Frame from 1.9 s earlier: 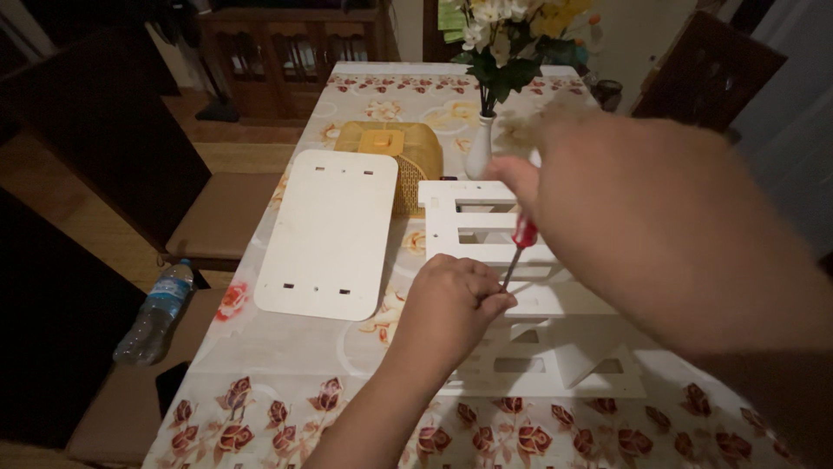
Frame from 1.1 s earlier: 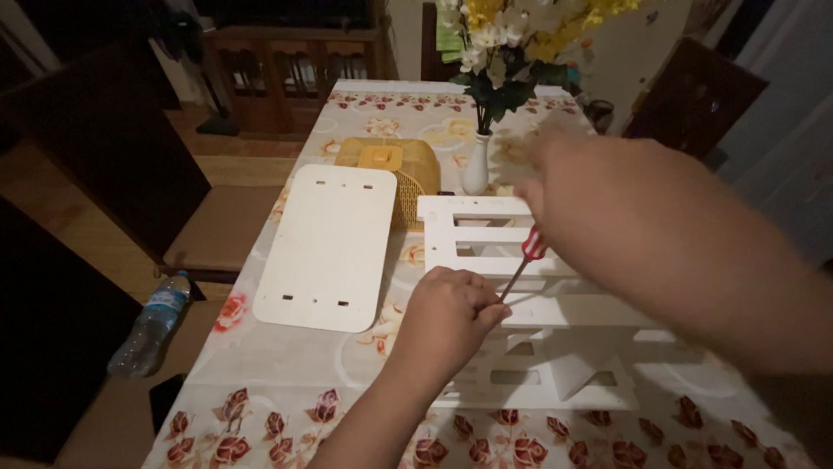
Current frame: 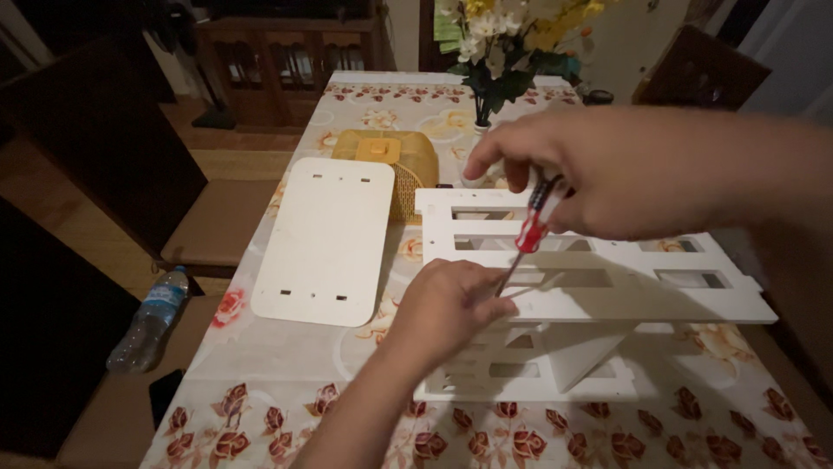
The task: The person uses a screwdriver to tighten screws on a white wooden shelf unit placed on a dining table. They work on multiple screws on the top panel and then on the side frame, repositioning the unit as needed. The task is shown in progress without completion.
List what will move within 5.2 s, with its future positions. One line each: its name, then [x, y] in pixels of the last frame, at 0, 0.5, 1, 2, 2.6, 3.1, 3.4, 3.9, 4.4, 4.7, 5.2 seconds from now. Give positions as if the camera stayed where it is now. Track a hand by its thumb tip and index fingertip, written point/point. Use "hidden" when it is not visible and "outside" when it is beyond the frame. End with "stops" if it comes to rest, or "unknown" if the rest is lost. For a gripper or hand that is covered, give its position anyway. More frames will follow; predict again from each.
red-handled screwdriver: [531, 233] [522, 228] [526, 238] [540, 241] [545, 240] [526, 235] [534, 235] [511, 246] [511, 218] [511, 247] [513, 242]
right hand: [555, 216]/[487, 173] [522, 189]/[574, 193] [475, 206]/[512, 169] [570, 224]/[536, 201] [559, 205]/[582, 196] [500, 196]/[540, 171] [550, 210]/[520, 179] [489, 198]/[525, 162] [466, 204]/[497, 171] [504, 208]/[531, 178] [487, 184]/[541, 163]

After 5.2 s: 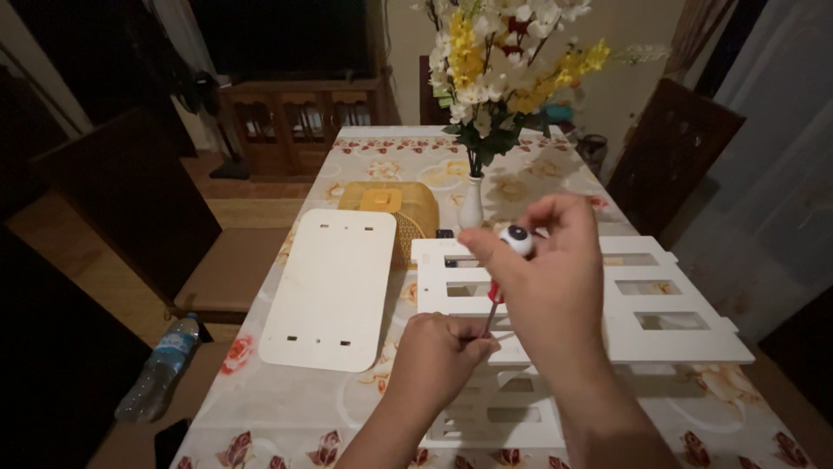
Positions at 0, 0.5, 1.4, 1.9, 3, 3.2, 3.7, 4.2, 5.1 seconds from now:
right hand: [472, 234]/[521, 215] [504, 225]/[510, 198] [478, 240]/[507, 217] [546, 279]/[503, 256] [495, 240]/[544, 227] [499, 262]/[511, 231] [458, 239]/[504, 198] [535, 306]/[475, 289] [485, 260]/[475, 210]

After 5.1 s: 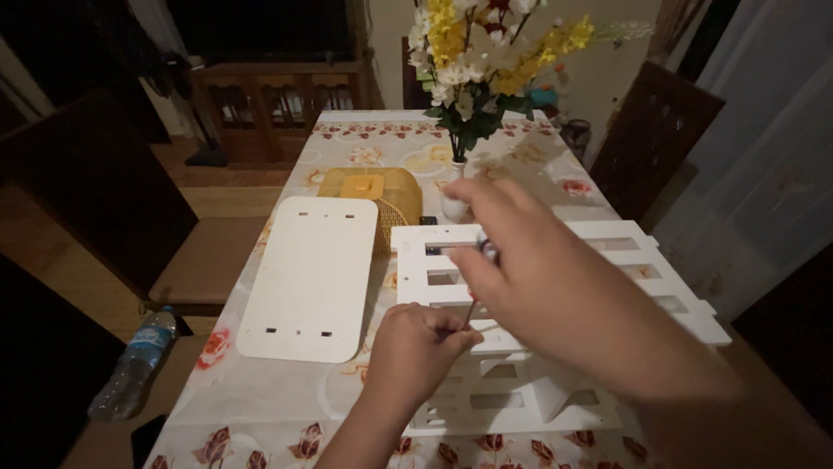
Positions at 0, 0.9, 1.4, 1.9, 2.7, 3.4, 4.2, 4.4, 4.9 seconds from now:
red-handled screwdriver: [476, 292] [478, 284] [473, 282] [475, 284] [484, 286] [482, 281] [486, 282] [481, 265] [481, 290]
right hand: [464, 250]/[454, 197] [439, 224]/[484, 209] [457, 264]/[433, 230] [459, 257]/[444, 220] [494, 271]/[453, 265] [482, 269]/[438, 260] [501, 265]/[453, 279] [462, 268]/[452, 230] [499, 273]/[459, 275]

